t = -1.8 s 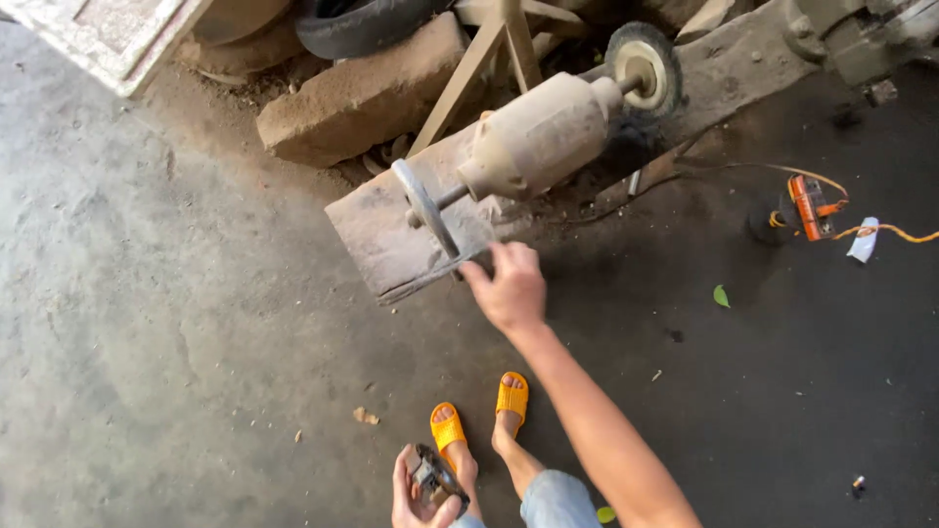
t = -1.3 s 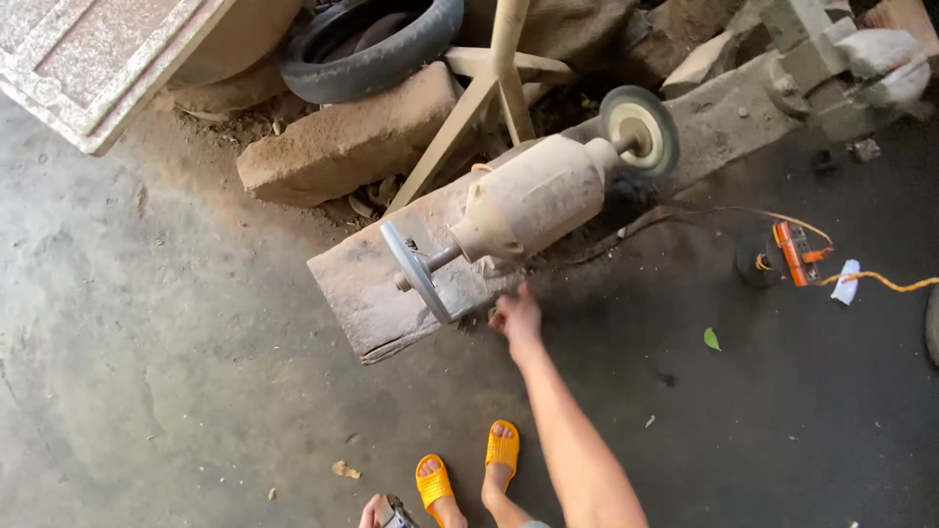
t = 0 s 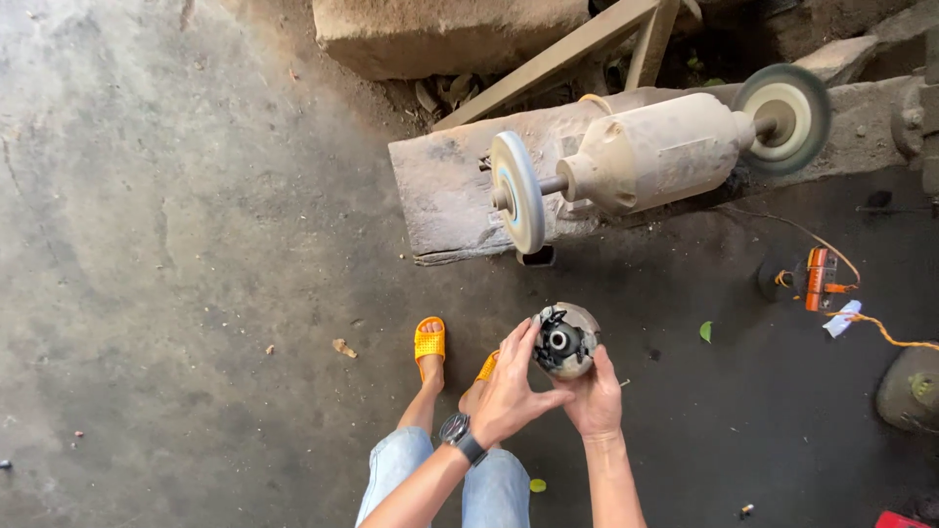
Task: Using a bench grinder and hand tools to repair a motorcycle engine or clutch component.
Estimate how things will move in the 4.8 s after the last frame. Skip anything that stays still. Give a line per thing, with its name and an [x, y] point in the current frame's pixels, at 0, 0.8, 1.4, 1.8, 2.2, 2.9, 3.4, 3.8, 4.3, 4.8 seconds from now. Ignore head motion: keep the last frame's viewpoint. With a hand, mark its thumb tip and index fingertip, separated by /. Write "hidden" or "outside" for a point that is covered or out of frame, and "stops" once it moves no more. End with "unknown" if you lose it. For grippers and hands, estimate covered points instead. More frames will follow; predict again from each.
round metal centrifugal clutch assembly: [563, 340] [560, 279] [557, 268] [557, 264] [560, 258] [562, 253] [573, 293] [564, 256] stops
left hand: [567, 397]/[535, 322] [575, 311]/[549, 276] [572, 286]/[553, 268] [574, 281]/[551, 267] [576, 275]/[557, 262] [579, 268]/[559, 260] [600, 324]/[557, 296] [583, 278]/[555, 263] [580, 274]/[557, 260] [577, 273]/[558, 260]
right hand: [603, 346]/[570, 325] [582, 279]/[563, 266] [575, 254]/[558, 257] [577, 250]/[560, 255] [577, 243]/[561, 248] [578, 236]/[563, 246] [603, 273]/[570, 266] [584, 239]/[565, 242] [579, 235]/[562, 242] [578, 234]/[561, 243]

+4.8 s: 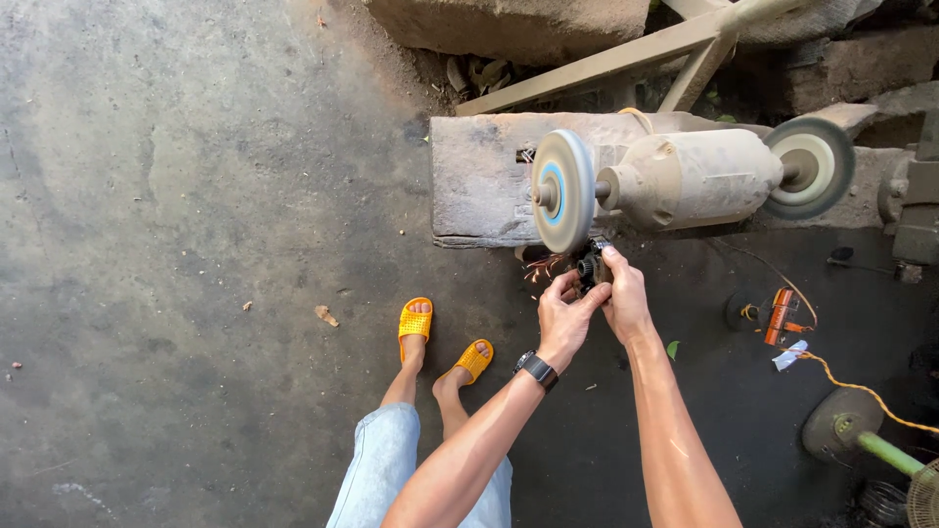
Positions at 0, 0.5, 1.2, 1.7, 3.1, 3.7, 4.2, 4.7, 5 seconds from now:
round metal centrifugal clutch assembly: [593, 264] [593, 265] [602, 308] [595, 265] [597, 270] [596, 265] [596, 264] [613, 388] [610, 443]
left hand: [607, 288]/[585, 271] [608, 289]/[583, 271] [620, 346]/[586, 309] [612, 291]/[586, 274] [616, 299]/[592, 283] [613, 295]/[586, 275] [611, 289]/[588, 273] [584, 443]/[559, 350] [577, 503]/[600, 369]
right hand: [611, 250]/[591, 256] [612, 251]/[593, 258] [639, 294]/[603, 282] [614, 248]/[596, 257] [618, 256]/[598, 268] [619, 251]/[597, 254] [614, 246]/[596, 255] [663, 376]/[608, 348] [670, 436]/[610, 405]

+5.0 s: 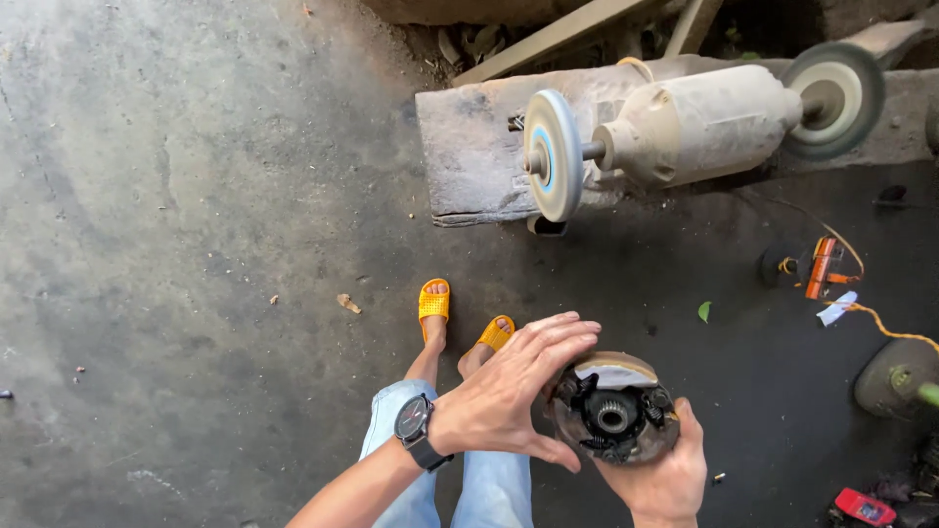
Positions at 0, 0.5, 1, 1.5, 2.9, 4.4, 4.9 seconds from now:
round metal centrifugal clutch assembly: [615, 409] [610, 427] [599, 423] [595, 405] [592, 242] [592, 234] [591, 243]
left hand: [577, 470]/[590, 334] [576, 492]/[593, 357] [563, 490]/[585, 351] [555, 460]/[607, 348] [607, 267]/[593, 249] [610, 245]/[601, 245] [611, 262]/[599, 260]
right hand: [682, 399]/[620, 371] [687, 419]/[621, 392] [676, 413]/[610, 384] [660, 394]/[599, 369] [615, 235]/[597, 234] [612, 210]/[588, 225] [613, 227]/[594, 244]

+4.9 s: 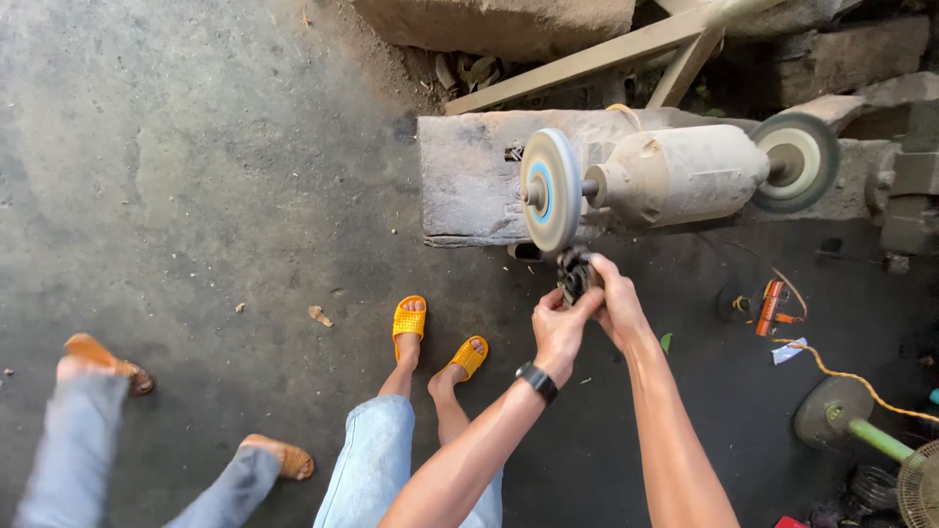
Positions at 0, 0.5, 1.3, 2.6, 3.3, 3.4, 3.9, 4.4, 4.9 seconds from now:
round metal centrifugal clutch assembly: [578, 274] [592, 295] [581, 261] [591, 274] [583, 264] [584, 265] [515, 357] [400, 438] [386, 473]
left hand: [597, 294]/[584, 290] [610, 329]/[565, 291] [596, 280]/[588, 271] [607, 301]/[571, 284] [597, 280]/[590, 288] [598, 281]/[589, 291] [524, 400]/[470, 349] [408, 515]/[324, 416] outside/[300, 463]
right hand: [599, 260]/[579, 275] [626, 284]/[591, 276] [602, 239]/[580, 260] [617, 253]/[591, 266] [602, 236]/[583, 262] [603, 237]/[584, 261] [555, 333]/[508, 327] [446, 389]/[377, 409] [442, 411]/[387, 432]

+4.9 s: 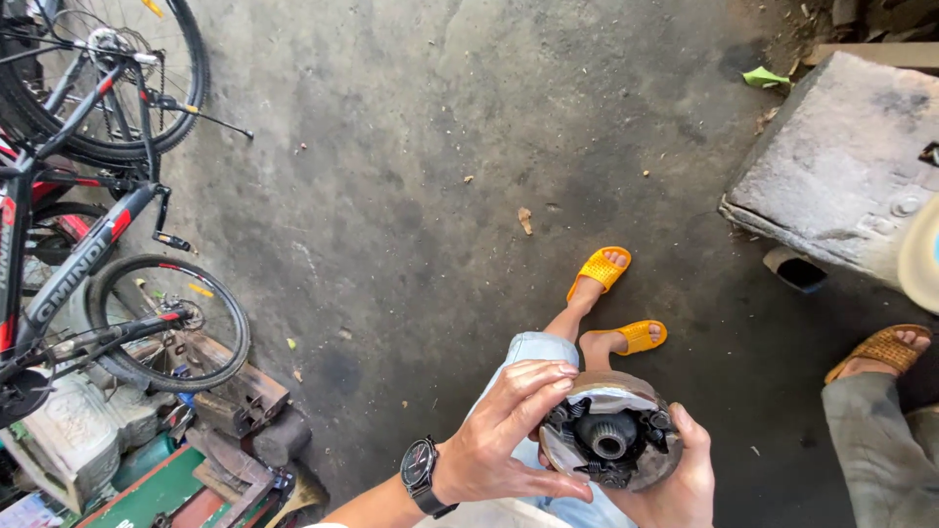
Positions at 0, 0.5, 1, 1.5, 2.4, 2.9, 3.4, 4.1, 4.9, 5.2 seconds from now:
round metal centrifugal clutch assembly: [609, 431] [601, 421] [604, 376] [723, 365] outside outside outside outside stops
left hand: [586, 499]/[570, 382] [572, 488]/[573, 352] [583, 428]/[611, 324] [721, 427]/[705, 312] outside/[916, 347] outside/[923, 344] outside outside outside outside
right hand: [680, 407]/[604, 385] [669, 395]/[599, 380] [672, 372]/[606, 346] [736, 431]/[752, 337] outside outside outside outside outside outside

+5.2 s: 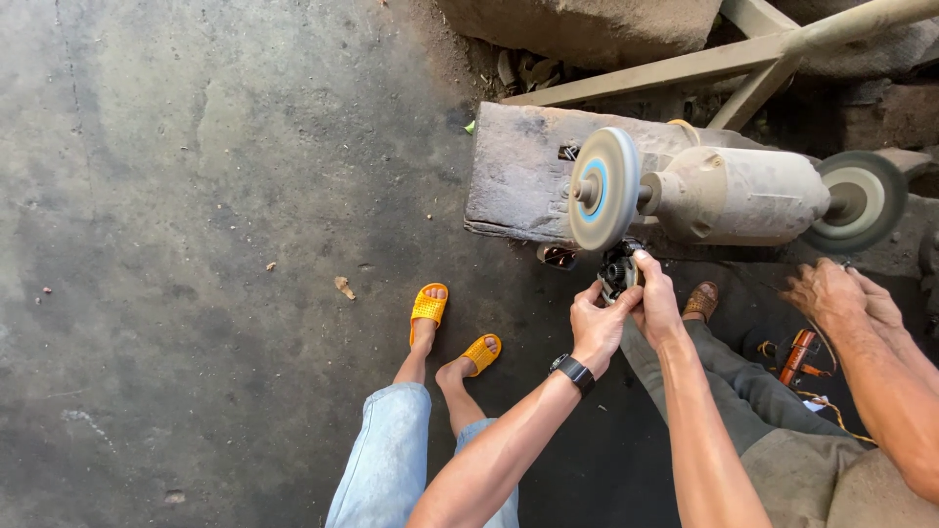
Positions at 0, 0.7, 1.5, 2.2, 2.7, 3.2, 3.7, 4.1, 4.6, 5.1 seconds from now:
round metal centrifugal clutch assembly: [621, 273] [633, 321] [619, 269] [622, 272] [593, 354] [505, 484] outside outside [393, 513] [466, 472]
left hand: [641, 287]/[628, 288] [642, 364]/[594, 316] [635, 297]/[607, 277] [635, 301]/[612, 281] [581, 407]/[549, 349] outside/[392, 485] outside outside [414, 487]/[409, 463] [453, 493]/[446, 460]
right hand: [643, 255]/[625, 261] [674, 306]/[630, 291] [642, 247]/[624, 262] [647, 250]/[627, 258] [642, 342]/[590, 323] [583, 438]/[515, 421] outside outside [630, 262]/[636, 248] [636, 267]/[647, 255]

